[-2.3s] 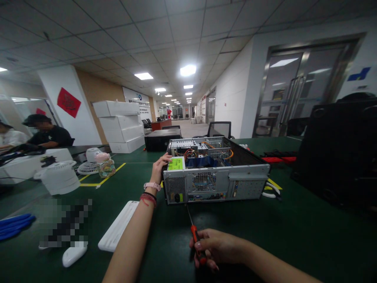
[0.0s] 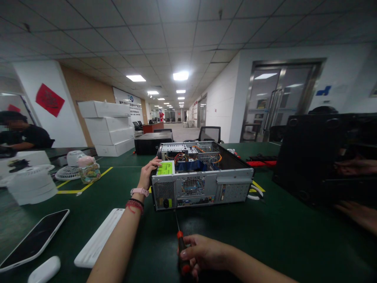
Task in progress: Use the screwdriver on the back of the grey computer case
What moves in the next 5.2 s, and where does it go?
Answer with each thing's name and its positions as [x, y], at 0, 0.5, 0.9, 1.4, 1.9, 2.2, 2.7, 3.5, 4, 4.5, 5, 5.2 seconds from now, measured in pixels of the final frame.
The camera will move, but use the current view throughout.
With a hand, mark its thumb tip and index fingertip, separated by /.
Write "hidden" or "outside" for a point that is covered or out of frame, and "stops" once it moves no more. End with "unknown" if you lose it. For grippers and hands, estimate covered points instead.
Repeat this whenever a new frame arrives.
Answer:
right hand: [183, 260]/[178, 251] [182, 259]/[177, 249] [188, 260]/[177, 250] [186, 259]/[176, 249] [185, 260]/[176, 250] [185, 259]/[177, 251] [184, 254]/[179, 255] [185, 255]/[181, 253] [185, 255]/[180, 253] [188, 250]/[179, 251] [185, 253]/[179, 257] [185, 250]/[181, 257]

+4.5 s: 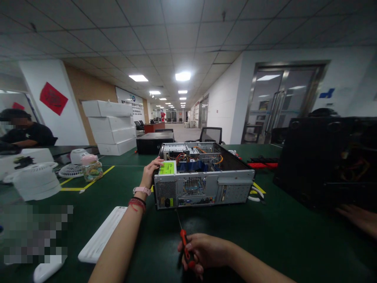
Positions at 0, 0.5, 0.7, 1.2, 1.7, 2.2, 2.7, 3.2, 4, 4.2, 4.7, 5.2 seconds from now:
right hand: [189, 248]/[180, 249] [186, 251]/[179, 255] [186, 248]/[182, 255] [190, 257]/[180, 255] [190, 260]/[179, 255] [188, 256]/[181, 249] [187, 256]/[183, 245] [190, 255]/[181, 242] [193, 263]/[179, 249] [194, 264]/[181, 249] [187, 263]/[179, 249] [190, 253]/[179, 247]

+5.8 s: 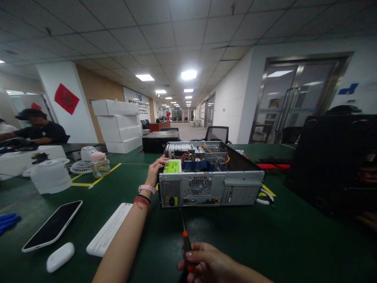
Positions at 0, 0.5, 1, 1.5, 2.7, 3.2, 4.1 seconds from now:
right hand: [187, 255]/[187, 252] [188, 255]/[183, 252] [187, 250]/[187, 249] [186, 249]/[186, 247] [186, 248]/[184, 247] [186, 252]/[186, 248] [186, 253]/[182, 246]

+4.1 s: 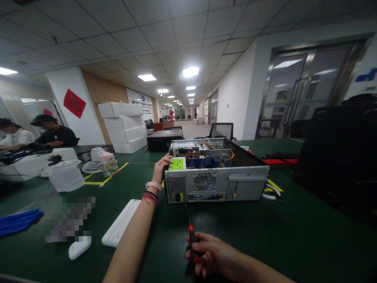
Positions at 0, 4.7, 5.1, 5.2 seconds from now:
right hand: [193, 245]/[189, 239] [203, 247]/[192, 240] stops

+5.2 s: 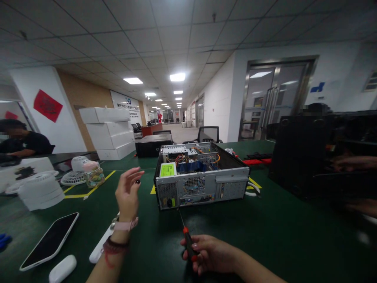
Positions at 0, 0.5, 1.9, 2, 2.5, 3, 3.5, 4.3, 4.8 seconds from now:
left hand: [140, 181]/[137, 170] [153, 184]/[154, 172] [152, 191]/[156, 174] stops
right hand: [195, 248]/[183, 243] [194, 251]/[184, 247] [190, 246]/[189, 242] [190, 246]/[189, 243] [191, 245]/[186, 242] [191, 246]/[186, 242] [191, 246]/[186, 243] [190, 242]/[186, 242] [189, 243]/[189, 242]

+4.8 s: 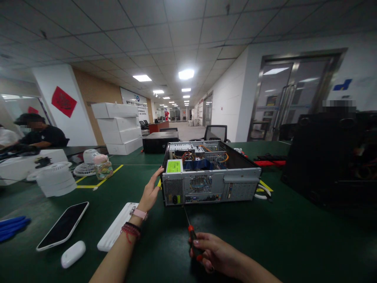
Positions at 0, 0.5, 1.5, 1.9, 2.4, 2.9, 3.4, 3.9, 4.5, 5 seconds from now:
orange and black screwdriver: [192, 233] [190, 233] [175, 223] [165, 217] [165, 216] [166, 216] [165, 218] [166, 217] [166, 212] [165, 211]
right hand: [194, 241]/[193, 241] [191, 244]/[189, 241] [178, 245]/[173, 241] [165, 237]/[160, 234] [165, 237]/[161, 232] [164, 237]/[160, 234] [165, 237]/[161, 234] [164, 236]/[161, 233] [166, 226]/[161, 227] [167, 230]/[157, 228]

